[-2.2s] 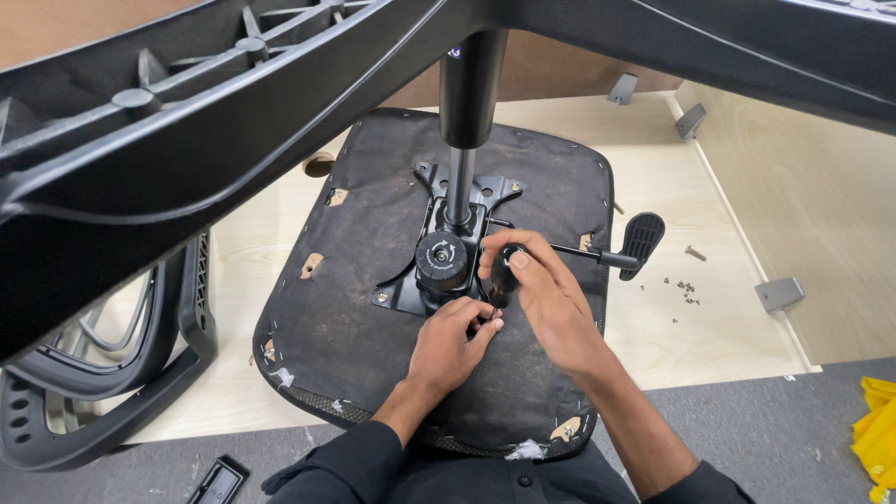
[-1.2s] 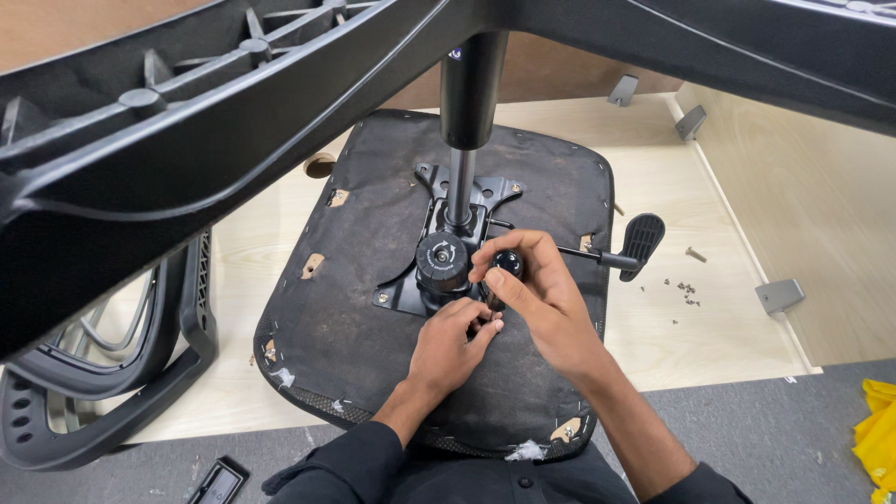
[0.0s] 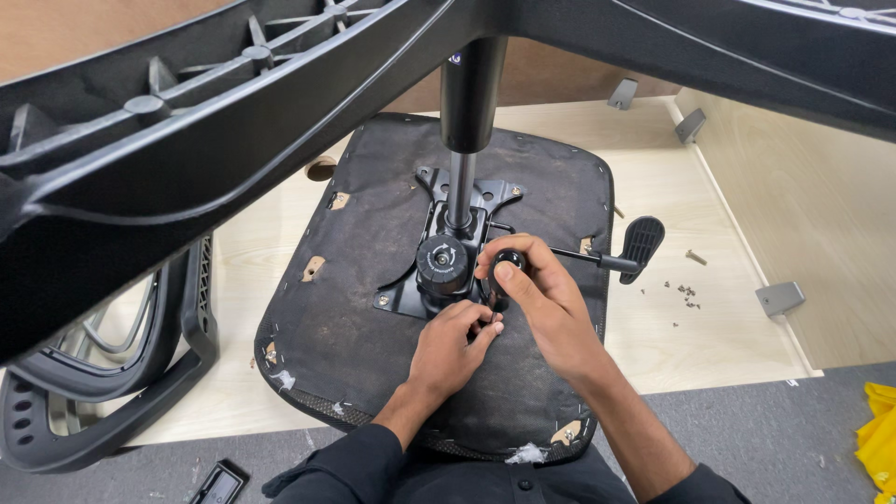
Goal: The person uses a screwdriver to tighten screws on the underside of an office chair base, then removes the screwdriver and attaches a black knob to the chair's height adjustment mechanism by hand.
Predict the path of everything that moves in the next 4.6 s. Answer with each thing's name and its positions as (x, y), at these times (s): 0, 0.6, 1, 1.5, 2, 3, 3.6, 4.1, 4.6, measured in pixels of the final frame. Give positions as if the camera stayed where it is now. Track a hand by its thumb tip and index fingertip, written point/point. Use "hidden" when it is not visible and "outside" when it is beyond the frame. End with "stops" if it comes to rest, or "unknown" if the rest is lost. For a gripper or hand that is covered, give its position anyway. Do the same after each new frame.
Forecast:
screwdriver with glossy black handle: (504, 277) (503, 276) (511, 275) (505, 275) (509, 278) (523, 238) (476, 216) (479, 221) (477, 229)
left hand: (499, 327)/(495, 321) (499, 325)/(495, 318) (505, 327)/(490, 308) (501, 327)/(489, 309) (499, 324)/(491, 313) (463, 263)/(459, 251) (454, 257)/(448, 248) (449, 258)/(449, 241) (447, 256)/(446, 237)
right hand: (504, 268)/(488, 258) (512, 263)/(485, 256) (499, 272)/(506, 254) (511, 267)/(489, 254) (513, 278)/(493, 256) (499, 245)/(499, 229) (490, 213)/(456, 201) (468, 231)/(456, 199) (455, 236)/(461, 205)

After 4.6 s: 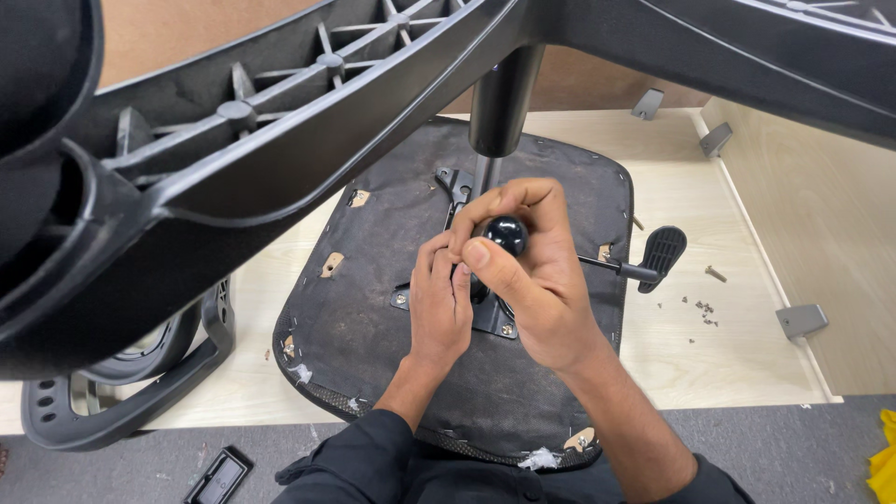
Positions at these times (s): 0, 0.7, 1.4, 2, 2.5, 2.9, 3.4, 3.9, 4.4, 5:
screwdriver with glossy black handle: (503, 238) (511, 237) (480, 248) (482, 248) (488, 249) (495, 254) (490, 259) (495, 257) stops
right hand: (480, 244)/(487, 214) (524, 236)/(490, 211) (483, 257)/(457, 238) (483, 262)/(462, 232) (486, 267)/(467, 240) (488, 271)/(468, 235) (474, 271)/(470, 234) (468, 265)/(479, 237) stops

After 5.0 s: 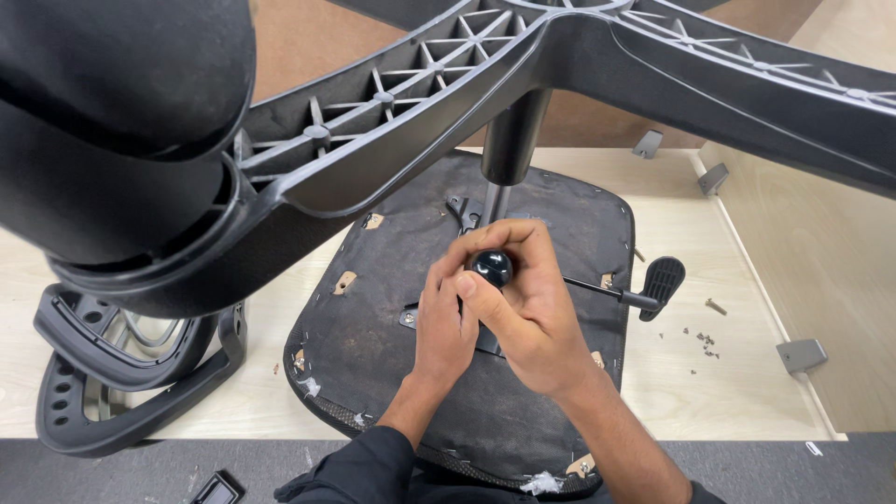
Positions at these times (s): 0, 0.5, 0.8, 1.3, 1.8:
right hand: (466, 283)/(477, 250) (477, 279)/(479, 248) (505, 282)/(474, 250) (506, 283)/(486, 243) (486, 275)/(494, 236)

